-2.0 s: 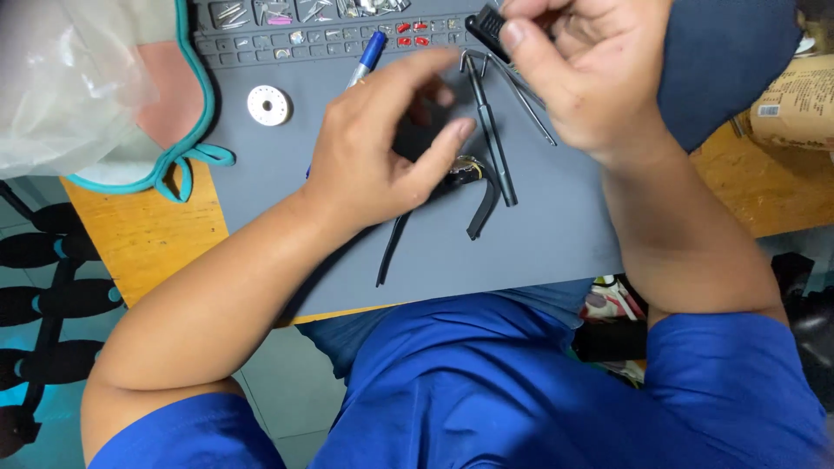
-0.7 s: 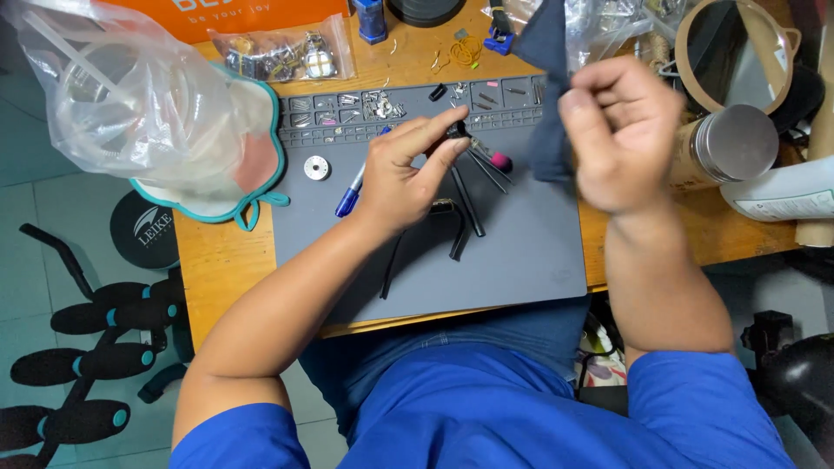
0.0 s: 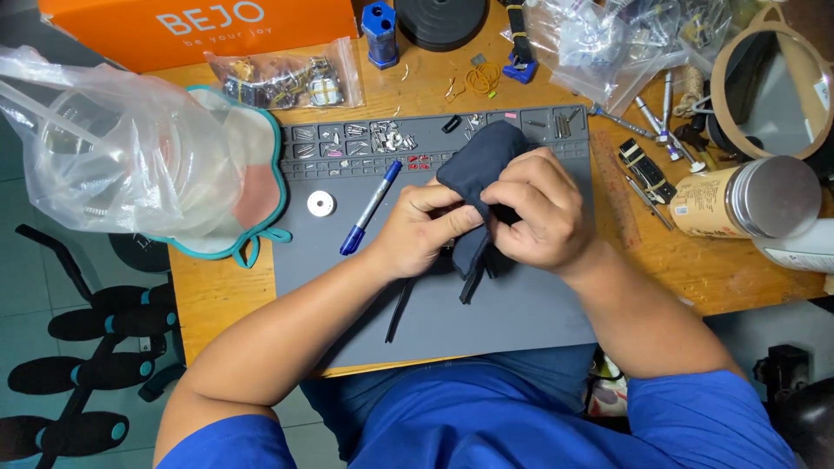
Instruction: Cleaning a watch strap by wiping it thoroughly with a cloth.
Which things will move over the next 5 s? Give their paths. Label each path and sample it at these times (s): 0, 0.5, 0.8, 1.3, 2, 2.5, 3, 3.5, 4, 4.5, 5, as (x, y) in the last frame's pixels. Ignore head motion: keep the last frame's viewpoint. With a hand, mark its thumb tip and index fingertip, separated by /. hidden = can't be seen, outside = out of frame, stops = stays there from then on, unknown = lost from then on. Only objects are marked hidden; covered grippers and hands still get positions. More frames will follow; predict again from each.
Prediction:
dark blue cleaning cloth: (480, 169) (480, 184) (480, 182) (488, 201) (483, 181) (479, 189) (482, 200) (486, 215) (471, 216) (475, 224) (480, 225)
left hand: (477, 213)/(485, 191) (477, 209)/(484, 212) (474, 209)/(474, 218) (477, 203)/(480, 203) (478, 195)/(477, 179) (475, 193)/(471, 178) (456, 179)/(462, 174) (466, 183)/(474, 156) (465, 190)/(489, 184) (478, 191)/(493, 179) (475, 193)/(484, 218)
right hand: (493, 182)/(480, 194) (484, 194)/(488, 200) (498, 194)/(490, 203) (508, 195)/(489, 204) (493, 188)/(481, 189) (494, 183)/(477, 185) (509, 197)/(507, 195) (516, 208)/(510, 206) (489, 195)/(502, 200) (493, 186)/(488, 193) (494, 183)/(494, 196)

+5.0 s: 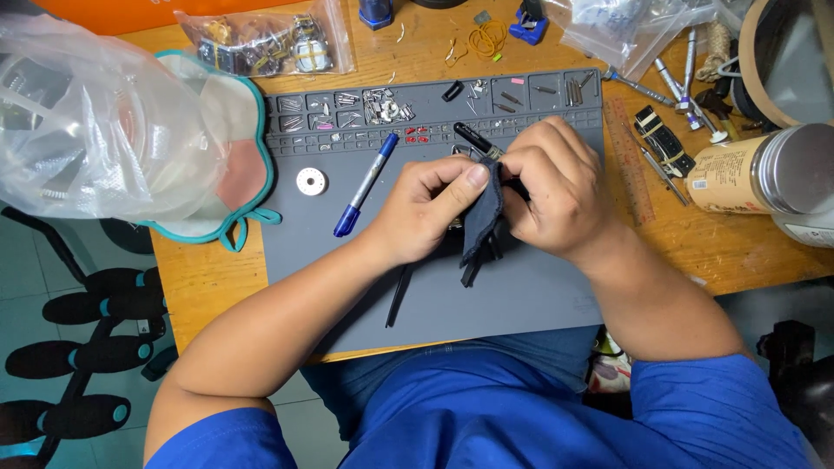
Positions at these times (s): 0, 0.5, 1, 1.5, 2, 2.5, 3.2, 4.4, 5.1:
dark blue cleaning cloth: (483, 208) (474, 201) (467, 207) (475, 204) (492, 196) (488, 211) (479, 204) (472, 202) (485, 215)
left hand: (479, 173)/(488, 201) (472, 163)/(483, 178) (457, 171)/(468, 195) (463, 169)/(480, 146) (482, 184)/(489, 158) (481, 193)/(489, 183) (461, 183)/(474, 184) (482, 179)/(469, 174) (484, 199)/(478, 198)
right hand: (500, 162)/(499, 176) (492, 170)/(487, 167) (482, 193)/(479, 177) (488, 182)/(492, 159) (505, 168)/(497, 164) (499, 183)/(502, 184) (494, 186)/(499, 181) (494, 170)/(485, 172) (497, 174)/(487, 178)

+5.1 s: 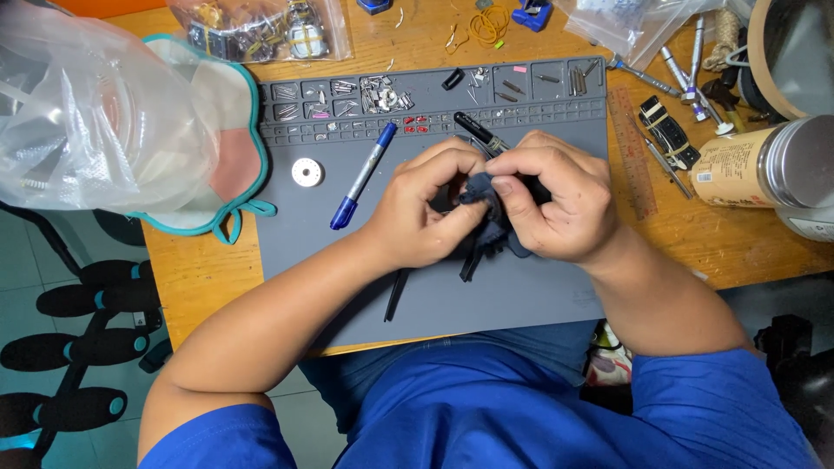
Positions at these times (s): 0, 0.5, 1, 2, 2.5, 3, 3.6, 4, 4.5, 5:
dark blue cleaning cloth: (486, 208) (482, 199) (474, 197) (479, 202) (479, 188) (481, 186) (485, 182) (485, 180) (497, 169) (492, 164)
left hand: (485, 191)/(479, 190) (479, 179)/(482, 182) (482, 180)/(481, 178) (477, 189)/(478, 188) (479, 194)/(489, 179) (477, 182)/(483, 164) (483, 176)/(483, 153) (477, 167)/(479, 150) (480, 205)/(474, 178) (461, 175)/(445, 185)
right hand: (500, 165)/(489, 169) (492, 172)/(483, 158) (487, 186)/(479, 165) (481, 194)/(475, 158) (482, 170)/(479, 162) (494, 157)/(489, 172) (498, 154)/(496, 171) (497, 154)/(496, 168) (503, 149)/(503, 160) (491, 177)/(489, 139)

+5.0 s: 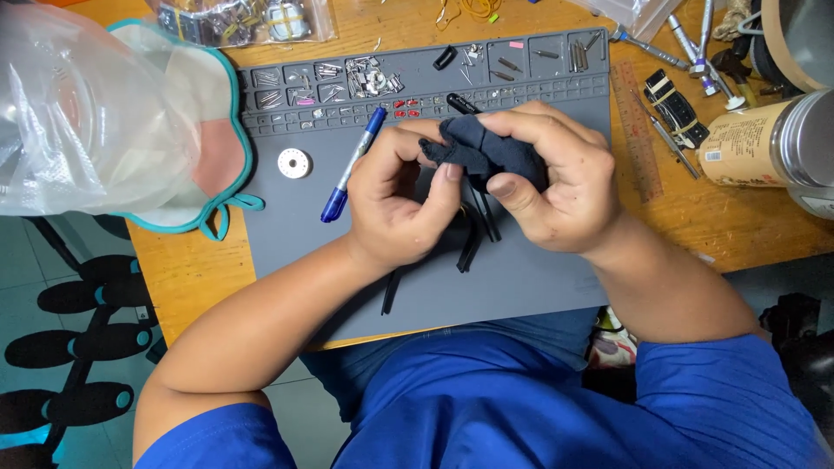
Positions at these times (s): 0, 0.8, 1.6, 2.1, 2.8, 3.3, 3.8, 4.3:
dark blue cleaning cloth: (486, 151) (477, 174) (493, 148) (498, 127) (514, 150) (533, 154) (535, 158) (529, 161)
small black watch strap keeper loop: hidden hidden hidden (468, 181) (446, 131) (474, 141) stops
left hand: (452, 164)/(437, 174) (470, 180)/(466, 146) (459, 162)/(448, 141) (468, 191)/(464, 167) (450, 143)/(448, 124) (469, 155)/(474, 126) stops
right hand: (485, 166)/(483, 124) (510, 144)/(514, 123) (547, 120)/(553, 90) (542, 103)/(516, 82) (523, 128)/(502, 119) (502, 137)/(498, 130) (495, 139)/(500, 130) (495, 138)/(500, 133)

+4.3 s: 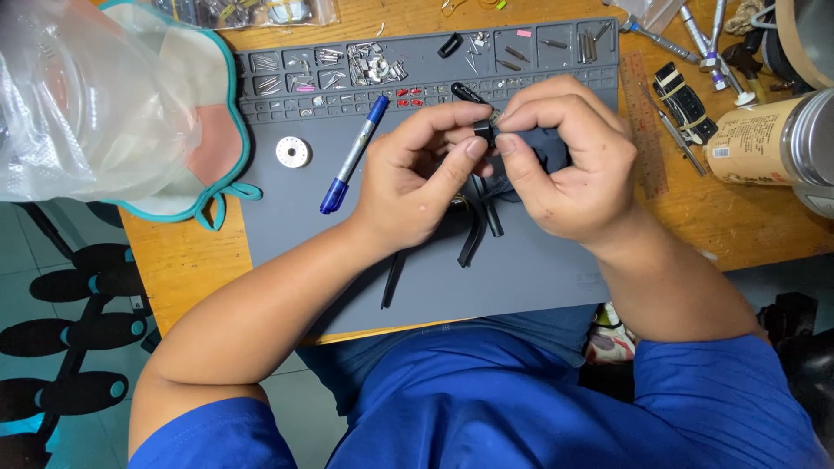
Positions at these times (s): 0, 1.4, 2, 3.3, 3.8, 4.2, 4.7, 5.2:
dark blue cleaning cloth: (538, 154) (523, 169) (520, 166) (518, 150) (527, 136) (514, 156) (525, 157) (524, 165)
small black watch strap keeper loop: (482, 130) (488, 126) (486, 126) (504, 146) (526, 125) (494, 152) (520, 157) (529, 166)
left hand: (477, 148)/(484, 115) (478, 145)/(481, 109) (481, 146)/(485, 102) (458, 134)/(456, 140) (452, 129)/(456, 111) (473, 138)/(466, 156) (452, 150)/(456, 171) (450, 147)/(449, 171)
right hand: (504, 129)/(509, 124) (505, 118)/(505, 107) (501, 118)/(522, 100) (475, 152)/(493, 124) (503, 134)/(514, 107) (477, 160)/(491, 130) (479, 171)/(506, 141) (491, 174)/(517, 154)

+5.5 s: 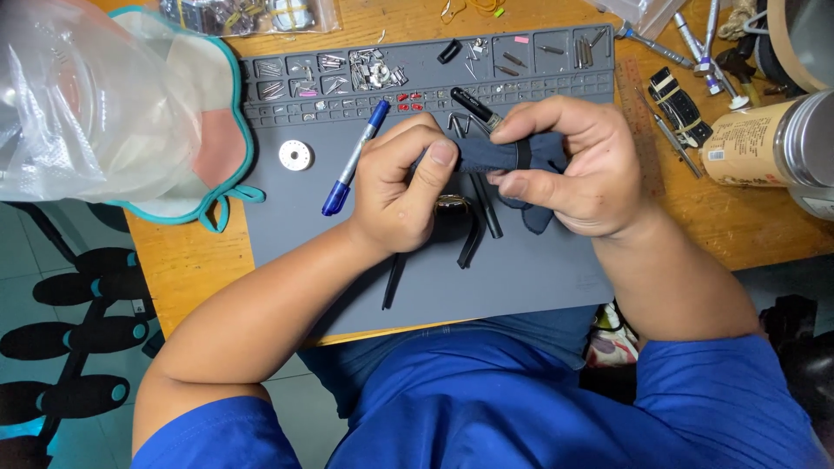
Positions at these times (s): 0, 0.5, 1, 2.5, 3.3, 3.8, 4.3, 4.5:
dark blue cleaning cloth: (513, 156) (518, 142) (516, 136) (503, 133) (498, 129) (511, 121) (550, 171) (577, 186)
small black watch strap keeper loop: (524, 154) (522, 139) (531, 130) (540, 137) (548, 141) (571, 130) (623, 189) (651, 202)
left hand: (446, 147)/(442, 172) (447, 138)/(443, 167) (443, 131)/(440, 162) (421, 108)/(421, 156) (414, 101)/(412, 156) (417, 100)/(415, 153) (459, 141)/(439, 181) (492, 160)/(466, 202)
right hand: (499, 181)/(504, 137) (492, 160)/(501, 126) (502, 148)/(513, 118) (514, 149)/(530, 124) (527, 150)/(547, 131) (552, 140)/(563, 123) (597, 196)/(612, 178) (626, 213)/(637, 194)

